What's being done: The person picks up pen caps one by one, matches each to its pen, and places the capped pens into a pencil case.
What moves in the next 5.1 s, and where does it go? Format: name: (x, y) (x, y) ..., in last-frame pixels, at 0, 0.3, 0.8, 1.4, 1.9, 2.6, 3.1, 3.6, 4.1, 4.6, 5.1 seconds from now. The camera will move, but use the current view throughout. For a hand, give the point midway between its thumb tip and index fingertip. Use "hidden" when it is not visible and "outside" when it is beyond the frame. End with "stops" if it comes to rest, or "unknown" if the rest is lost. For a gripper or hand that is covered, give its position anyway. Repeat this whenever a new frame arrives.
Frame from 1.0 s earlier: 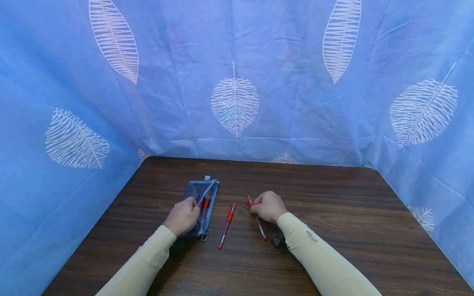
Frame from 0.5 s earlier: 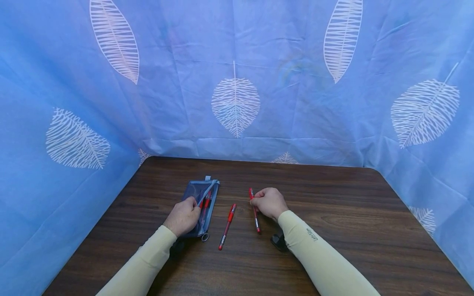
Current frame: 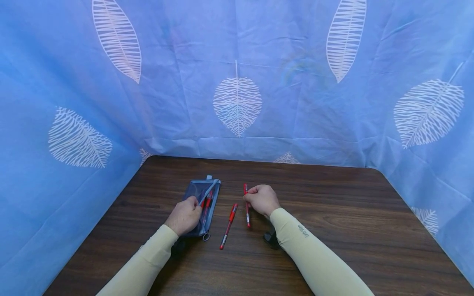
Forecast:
red capped pen: (247, 206) (239, 204) (223, 202) (208, 207) (205, 208) hidden hidden hidden hidden hidden hidden
right hand: (251, 197) (243, 195) (228, 194) (214, 196) (211, 198) (226, 190) (244, 191) (247, 202) (242, 209) (238, 210) (232, 210)

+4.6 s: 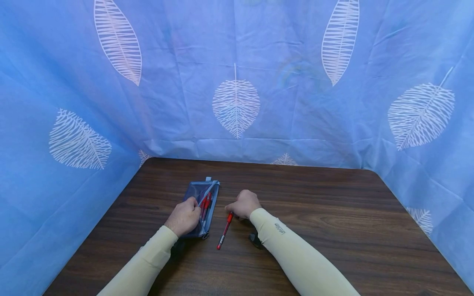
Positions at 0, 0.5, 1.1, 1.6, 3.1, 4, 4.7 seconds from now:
red capped pen: (227, 227) (224, 227) (230, 228) (229, 217) (204, 209) hidden hidden
right hand: (236, 211) (230, 211) (232, 208) (233, 197) (214, 190) (209, 202) (213, 204)

